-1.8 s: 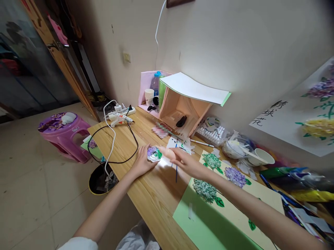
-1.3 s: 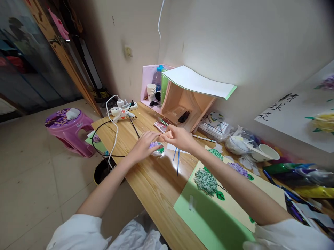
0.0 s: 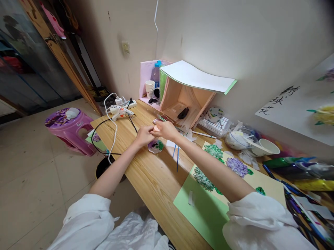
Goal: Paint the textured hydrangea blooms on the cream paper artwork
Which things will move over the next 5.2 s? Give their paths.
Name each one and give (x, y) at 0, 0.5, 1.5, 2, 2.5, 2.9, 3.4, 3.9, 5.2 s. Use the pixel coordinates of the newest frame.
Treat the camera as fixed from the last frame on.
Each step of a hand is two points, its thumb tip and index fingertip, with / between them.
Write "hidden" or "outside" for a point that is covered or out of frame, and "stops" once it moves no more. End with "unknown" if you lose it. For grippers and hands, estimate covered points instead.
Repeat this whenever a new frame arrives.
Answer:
small white paint palette: (156, 147) (156, 147) (156, 147) (156, 147) (156, 147) (156, 147) (156, 147) (156, 147) (208, 149)
pink paint bottle: (157, 128) (157, 129) (190, 129) (297, 155) (300, 142) (288, 150) stops
blue paintbrush: (177, 159) (177, 159) (177, 159) (177, 159) (177, 159) (177, 159) (177, 159) (177, 159) outside
left hand: (158, 134)/(152, 136) (156, 134)/(153, 136) (182, 136)/(178, 132) outside/(317, 154) (327, 141)/(319, 133) (327, 147)/(318, 141) (281, 129)/(268, 127) (157, 155)/(148, 137) (212, 161)/(205, 133)
right hand: (151, 132)/(157, 130) (151, 132)/(156, 129) (198, 125)/(192, 132) outside/(307, 163) outside outside outside (244, 167)/(234, 165) outside

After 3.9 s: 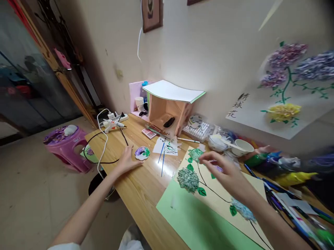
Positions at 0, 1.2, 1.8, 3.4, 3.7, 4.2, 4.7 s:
small white paint palette: (142, 153) (180, 150) (196, 175) (194, 173) (180, 151) stops
blue paintbrush: (163, 162) (259, 161) (239, 186) (254, 192) (284, 179) (224, 168) (221, 168)
left hand: (143, 162)/(136, 146) (185, 161)/(177, 137) (198, 187)/(195, 159) (198, 185)/(195, 158) (185, 162)/(178, 141) (183, 160)/(174, 143) (184, 161)/(175, 144)
right hand: (204, 161)/(199, 161) (257, 159)/(259, 158) (243, 190)/(230, 185) (265, 197)/(248, 189) (295, 180)/(286, 178) (227, 168)/(222, 168) (223, 168)/(220, 168)

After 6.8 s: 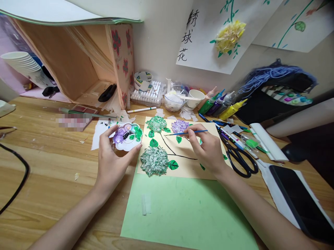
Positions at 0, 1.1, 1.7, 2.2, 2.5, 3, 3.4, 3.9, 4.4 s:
small white paint palette: (127, 136) (127, 137) (127, 137) (127, 137) (127, 137) (127, 137) (128, 137) (133, 141) (144, 152)
blue paintbrush: (187, 133) (187, 132) (188, 133) (187, 133) (186, 133) (188, 133) (188, 134) (214, 123) (204, 162)
left hand: (139, 146)/(118, 125) (139, 146)/(118, 126) (139, 146)/(118, 126) (140, 146)/(118, 126) (140, 146)/(118, 126) (139, 147)/(119, 126) (139, 146)/(118, 126) (143, 151)/(125, 125) (152, 165)/(139, 135)
right hand: (189, 132)/(185, 135) (190, 132)/(185, 134) (191, 131)/(187, 134) (190, 132)/(184, 136) (189, 132)/(185, 135) (190, 132)/(185, 135) (190, 132)/(185, 136) (219, 123)/(207, 123) (207, 162)/(195, 165)

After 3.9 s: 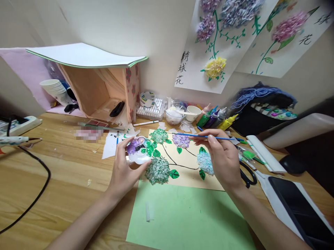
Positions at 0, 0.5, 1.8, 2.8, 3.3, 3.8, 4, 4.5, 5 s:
small white paint palette: (140, 150) (149, 161) (142, 153) (139, 149) stops
blue paintbrush: (205, 136) (195, 166) (212, 145) (190, 147) (182, 152) stops
left hand: (148, 159)/(134, 137) (156, 172)/(145, 145) (151, 164)/(136, 140) (147, 157)/(132, 139) stops
right hand: (208, 136)/(199, 136) (199, 166)/(189, 168) (217, 147)/(206, 147) (193, 148)/(187, 149) (185, 154)/(178, 154) (188, 153)/(180, 154) (186, 153)/(178, 153) stops

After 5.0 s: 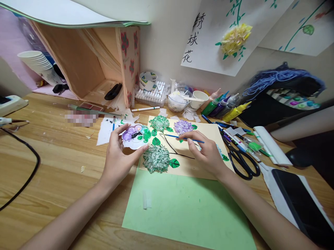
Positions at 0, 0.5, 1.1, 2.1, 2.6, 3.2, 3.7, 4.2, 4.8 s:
small white paint palette: (136, 137) (136, 137) hidden (144, 144) (145, 145) (115, 142) (124, 142) stops
blue paintbrush: (185, 139) (185, 139) (186, 138) (186, 142) (182, 151) (282, 119) hidden hidden outside
white tissue roll: (272, 146) (272, 146) (272, 146) (272, 146) (272, 146) (272, 146) (272, 146) (282, 145) outside
right hand: (188, 140)/(180, 141) (189, 139)/(181, 141) (189, 139)/(181, 140) (196, 136)/(188, 140) (190, 147)/(181, 152) (293, 119)/(283, 116) unknown

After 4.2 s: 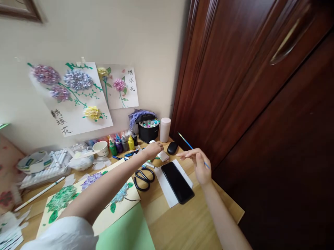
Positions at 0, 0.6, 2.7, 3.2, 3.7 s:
blue paintbrush: (192, 149) (198, 151) (231, 151) (192, 138) (166, 153)
white tissue roll: (161, 153) (166, 140) hidden (156, 149) (156, 149)
white tissue sheet: hidden hidden (190, 163) (171, 164) (125, 170)
left hand: (164, 156)/(165, 151) (168, 144)/(168, 144) unknown
right hand: (198, 153)/(188, 158) (185, 154)/(184, 149) (207, 159)/(216, 169) (181, 150)/(192, 156) (189, 169)/(161, 164)

